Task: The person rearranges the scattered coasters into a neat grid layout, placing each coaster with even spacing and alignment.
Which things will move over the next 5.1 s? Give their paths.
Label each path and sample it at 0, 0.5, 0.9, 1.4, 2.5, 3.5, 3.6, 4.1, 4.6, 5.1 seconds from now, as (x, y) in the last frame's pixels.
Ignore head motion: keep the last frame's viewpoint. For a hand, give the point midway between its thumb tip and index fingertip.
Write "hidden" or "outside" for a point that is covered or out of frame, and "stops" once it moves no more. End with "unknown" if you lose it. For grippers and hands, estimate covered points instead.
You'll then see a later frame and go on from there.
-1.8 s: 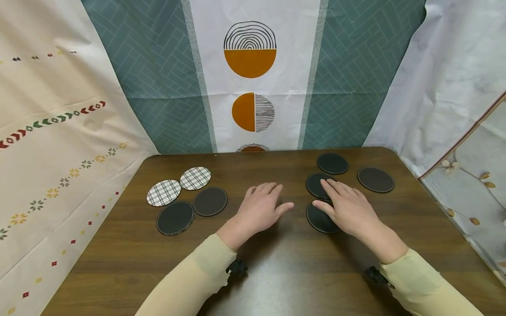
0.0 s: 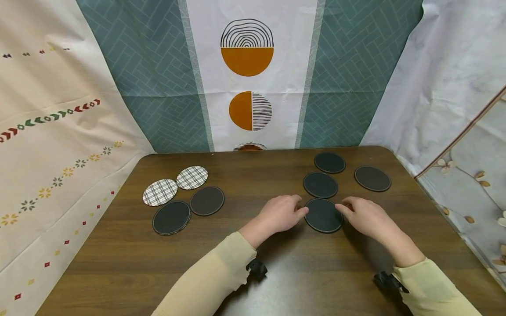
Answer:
round black coaster: (323, 216) (323, 216) (324, 215) (322, 216) (315, 217) (293, 211) (291, 211) (284, 208) (277, 206) (277, 208)
left hand: (303, 206) (303, 213) (303, 212) (305, 211) (297, 212) (284, 202) (281, 202) (274, 198) (267, 199) (267, 200)
right hand: (336, 207) (335, 210) (336, 210) (334, 212) (326, 209) (306, 202) (305, 201) (299, 197) (292, 196) (292, 196)

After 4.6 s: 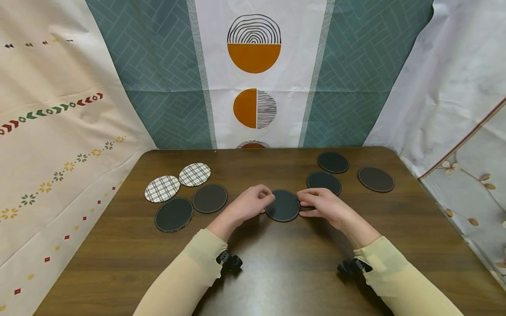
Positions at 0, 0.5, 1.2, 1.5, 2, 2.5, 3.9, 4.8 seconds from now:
left hand: (272, 197) (271, 199) (273, 199) (273, 199) (272, 197) (271, 197) (302, 175) (313, 172)
right hand: (297, 195) (297, 196) (295, 192) (295, 192) (295, 192) (296, 192) (339, 179) (341, 179)

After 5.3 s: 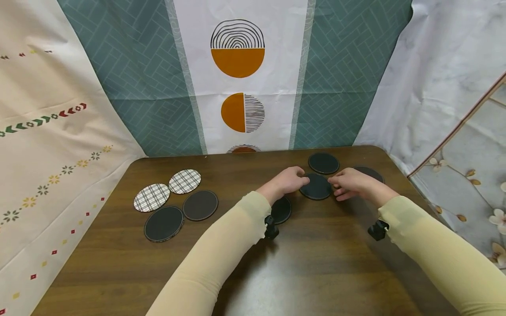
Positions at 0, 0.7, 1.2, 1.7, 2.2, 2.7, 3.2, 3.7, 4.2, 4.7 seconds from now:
round black coaster: (315, 186) (315, 186) (314, 186) (305, 183) (290, 180) (278, 179) (271, 179) stops
left hand: (305, 176) (306, 178) (306, 176) (297, 173) (281, 171) (268, 171) (261, 172) stops
right hand: (328, 181) (325, 182) (324, 182) (316, 177) (302, 174) (290, 172) (281, 172) stops

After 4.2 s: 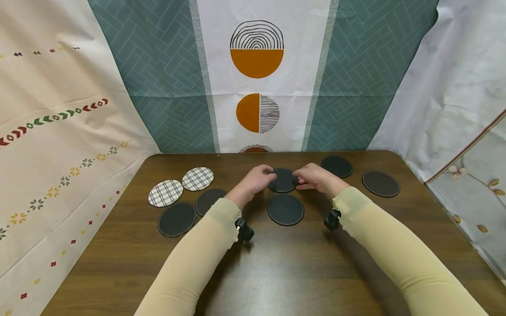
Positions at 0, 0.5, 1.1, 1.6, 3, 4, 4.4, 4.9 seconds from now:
left hand: (273, 173) (272, 174) (273, 173) (282, 168) (310, 165) (326, 162) stops
right hand: (292, 175) (292, 175) (293, 175) (308, 172) (344, 158) (347, 153) (346, 154) (343, 154)

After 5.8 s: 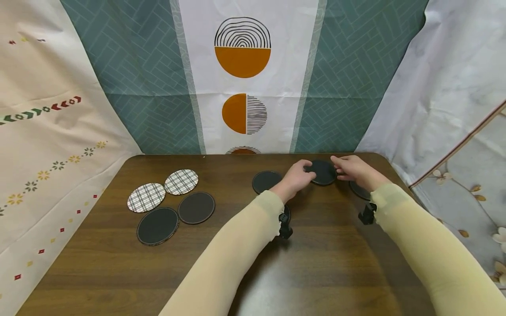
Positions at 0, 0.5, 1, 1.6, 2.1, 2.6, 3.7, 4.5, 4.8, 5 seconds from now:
round black coaster: (321, 172) (318, 173) (314, 179) (313, 191) (314, 200) (315, 210) (314, 215) (311, 217) (316, 218) (316, 218)
left hand: (312, 168) (305, 170) (298, 176) (296, 188) (297, 197) (297, 206) (291, 203) (286, 201) stops
right hand: (332, 160) (332, 161) (328, 167) (330, 180) (330, 188) (331, 196) (327, 200) (322, 199) stops

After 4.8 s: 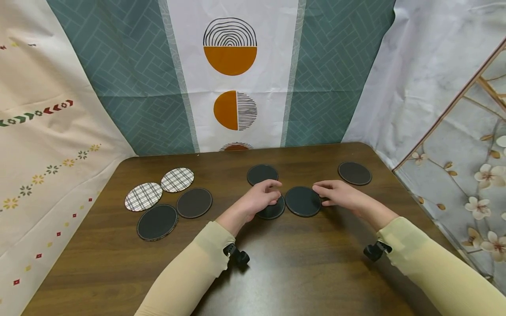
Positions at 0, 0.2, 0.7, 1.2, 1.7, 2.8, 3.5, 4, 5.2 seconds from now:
round dark brown coaster: (354, 174) (354, 174) (354, 174) (354, 174) (354, 174) (354, 174) (356, 173) (353, 173) (339, 170)
left hand: (279, 190) (279, 190) (280, 187) (291, 179) (307, 170) (329, 163) (336, 166) (339, 168) (329, 165)
right hand: (312, 187) (313, 186) (319, 185) (331, 181) (347, 173) (367, 163) (365, 163) (361, 163) (351, 163)

